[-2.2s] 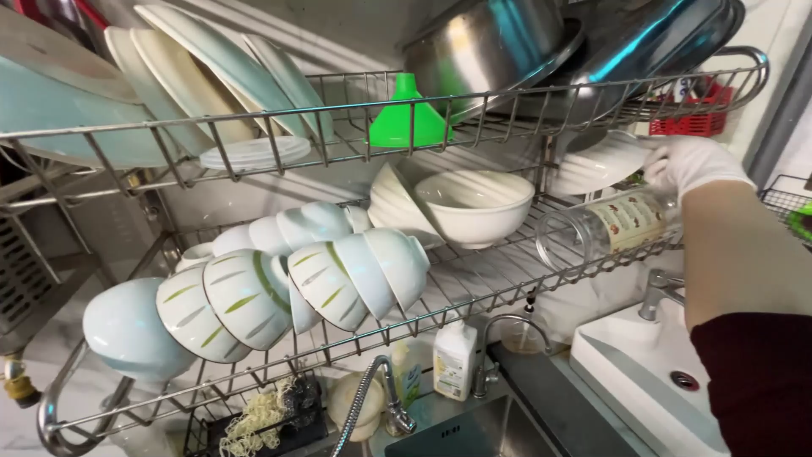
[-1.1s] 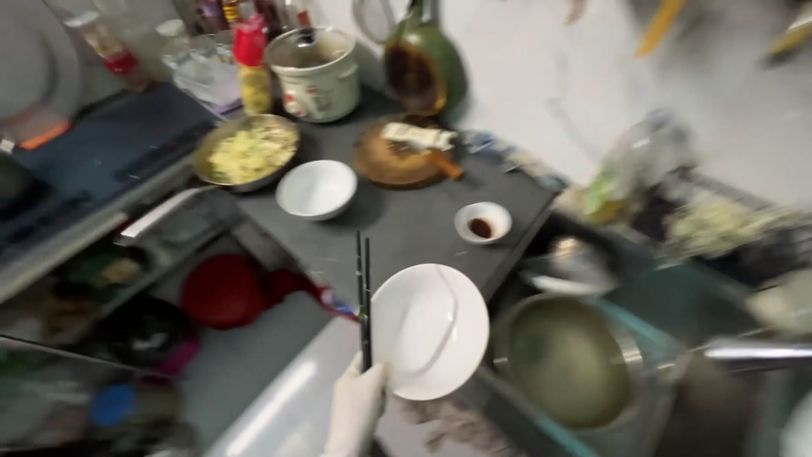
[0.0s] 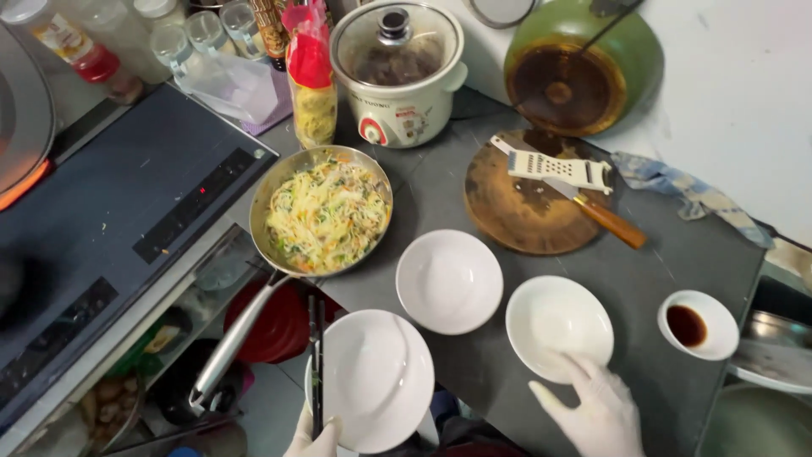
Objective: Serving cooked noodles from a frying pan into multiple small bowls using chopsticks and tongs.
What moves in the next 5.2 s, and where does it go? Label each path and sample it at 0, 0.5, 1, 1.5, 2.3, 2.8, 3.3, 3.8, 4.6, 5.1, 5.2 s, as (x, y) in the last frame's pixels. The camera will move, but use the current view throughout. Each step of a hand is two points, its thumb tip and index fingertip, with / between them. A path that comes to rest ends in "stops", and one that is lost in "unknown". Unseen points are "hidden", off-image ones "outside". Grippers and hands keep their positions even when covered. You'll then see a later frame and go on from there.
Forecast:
wide white ceramic bowl: (372, 380) (364, 341) (414, 315) (441, 295) stops
small white ceramic bowl: (449, 282) (438, 213) (432, 185) stops
pair of black chopsticks: (316, 366) (327, 325) (382, 301) (333, 275) (349, 248) (347, 262) (388, 224) (403, 219) (407, 197) (460, 133) (494, 121)
steel frying pan: (321, 212) (321, 212) (321, 212) (321, 212) (329, 214) (336, 242) (338, 245) stops
stir-fried noodles with vegetables: (326, 213) (326, 213) (326, 213) (326, 213) (330, 219) (327, 242) (330, 247) (337, 241) (335, 241) (347, 245) (347, 246)
left hand: (334, 417)/(317, 391) (318, 369)/(315, 336) (369, 328)/(373, 302) (350, 266)/(388, 263) (281, 320)/(276, 324) (290, 363)/(286, 373) (294, 361)/(288, 374) (308, 357)/(296, 368) (314, 353)/(297, 369) (320, 359)/(301, 368) (322, 360)/(302, 371)
right hand: (535, 382)/(544, 353) (451, 250)/(439, 256) (497, 262)/(489, 254) (392, 345)/(371, 339) (348, 255)/(342, 252) (347, 279)/(340, 261) (387, 209)/(396, 199) (412, 224)/(418, 199) (416, 207)/(426, 174) (493, 133)/(508, 115) (521, 122)/(540, 105)

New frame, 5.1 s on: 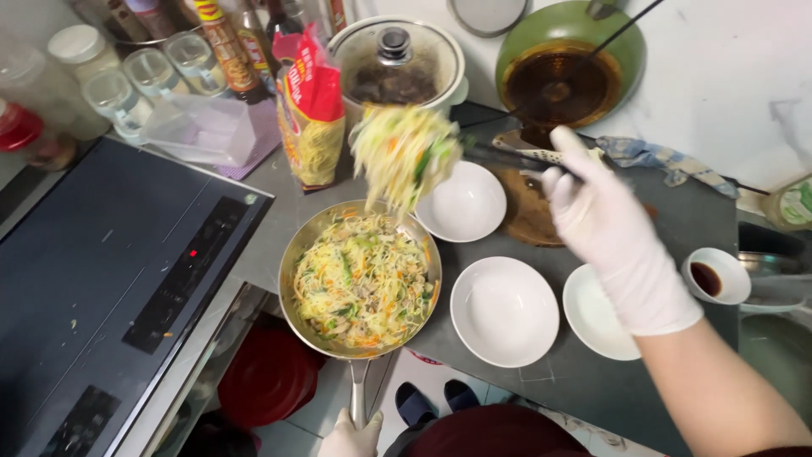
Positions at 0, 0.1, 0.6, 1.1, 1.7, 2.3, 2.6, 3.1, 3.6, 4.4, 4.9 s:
pair of black chopsticks: (518, 157) (553, 141) (551, 176) (521, 201) (437, 277) (434, 285) (403, 320) (400, 282) (411, 258) (484, 181) (480, 238)
left hand: (379, 412)/(358, 427) (379, 412)/(358, 430) (376, 417)/(355, 429) (377, 420)/(351, 426) (378, 420)/(362, 444) (381, 422)/(368, 438) stops
right hand: (566, 155)/(562, 133) (597, 141)/(593, 119) (564, 158)/(554, 170) (525, 186)/(515, 192) (456, 267)/(437, 272) (460, 273)/(439, 283) (412, 332)/(398, 323) (406, 286)/(397, 269) (430, 246)/(425, 229) (525, 175)/(514, 149) (513, 239)/(500, 216)

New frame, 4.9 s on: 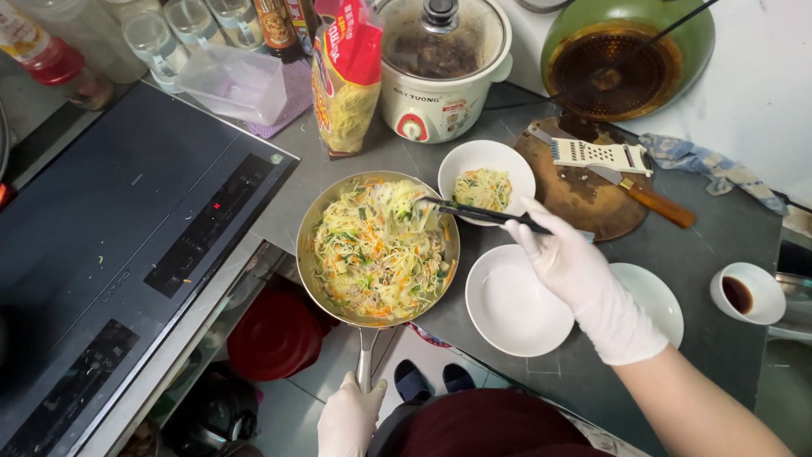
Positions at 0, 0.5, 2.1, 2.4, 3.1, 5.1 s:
pair of black chopsticks: (501, 218) (701, 245) (583, 276) (625, 288) (483, 260) (443, 246)
right hand: (536, 223)/(524, 198) (738, 250)/(727, 203) (595, 274)/(602, 282) (609, 266)/(586, 273) (473, 258)/(468, 259) (443, 249)/(433, 247)

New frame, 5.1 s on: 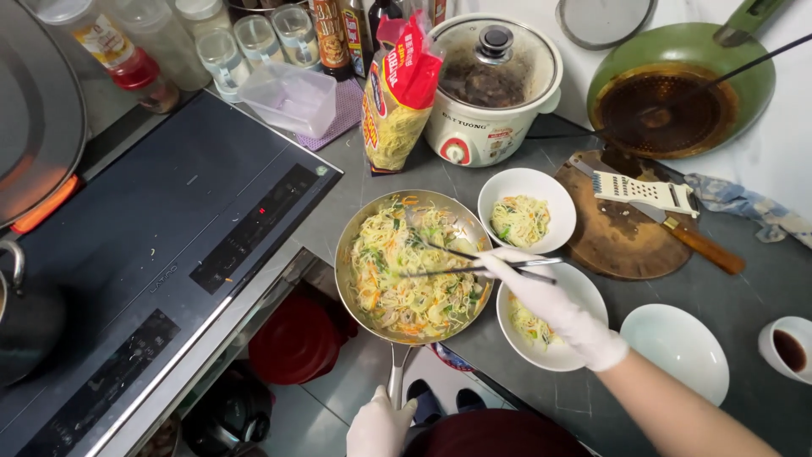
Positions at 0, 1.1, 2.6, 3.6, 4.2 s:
pair of black chopsticks: (482, 264) (483, 245) (582, 232) (676, 274) (647, 321)
right hand: (483, 267)/(472, 264) (481, 238)/(468, 230) (604, 230)/(583, 203) (737, 287)/(711, 256) (639, 304)/(624, 315)

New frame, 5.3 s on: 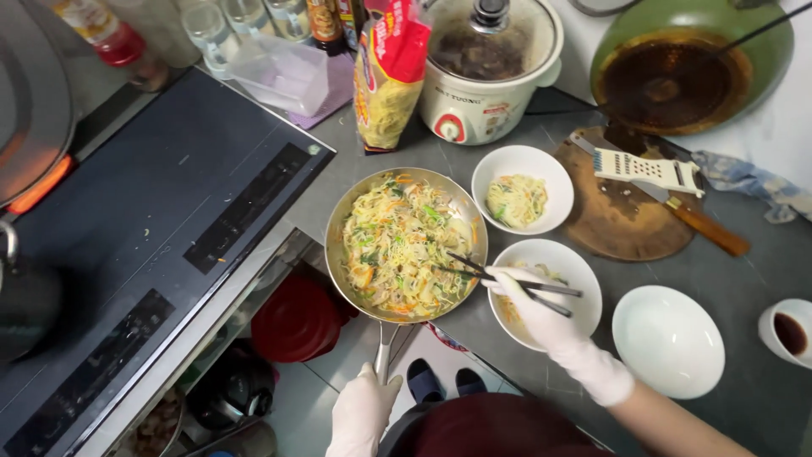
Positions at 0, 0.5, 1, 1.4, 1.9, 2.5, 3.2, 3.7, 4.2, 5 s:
pair of black chopsticks: (510, 282) (435, 178) (487, 250) (466, 261) (472, 292) (483, 261) (466, 227) (461, 233) (462, 206) (420, 280)
right hand: (495, 280)/(492, 273) (413, 178)/(412, 183) (465, 243)/(448, 257) (462, 258)/(451, 249) (460, 295)/(438, 276) (482, 283)/(455, 267) (446, 222)/(432, 210) (454, 221)/(447, 203) (485, 193)/(475, 174) (408, 275)/(399, 275)

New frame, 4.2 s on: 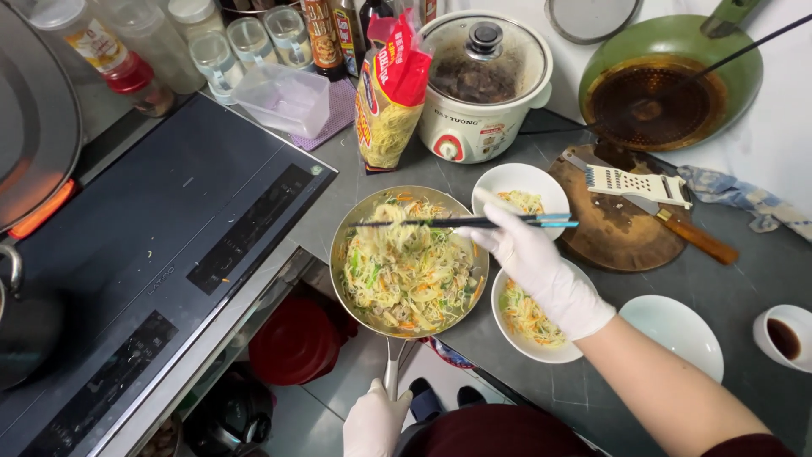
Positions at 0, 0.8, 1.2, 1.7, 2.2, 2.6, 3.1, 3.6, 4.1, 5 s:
pair of black chopsticks: (467, 222) (430, 295) (448, 297) (434, 289) (445, 284) (484, 267) (504, 278) (507, 246) (475, 277) (498, 211)
steel frying pan: (410, 261) (409, 260) (410, 262) (411, 261) (409, 260) (404, 251) (402, 248) stops
stir-fried noodles with vegetables: (409, 267) (406, 263) (407, 266) (406, 264) (404, 262) (403, 250) stops
left hand: (407, 392)/(388, 402) (406, 391)/(387, 402) (407, 391)/(388, 399) (409, 392)/(389, 401) (406, 388)/(388, 400) (402, 372)/(387, 384) (403, 371)/(388, 382) (402, 368)/(385, 384) (403, 368)/(386, 383) (407, 367)/(392, 384)
right hand: (489, 208)/(477, 191) (418, 290)/(408, 290) (442, 296)/(425, 280) (429, 285)/(407, 277) (445, 282)/(421, 274) (495, 274)/(460, 265) (507, 273)/(477, 269) (498, 239)/(483, 243) (465, 275)/(454, 260) (520, 199)/(514, 186)

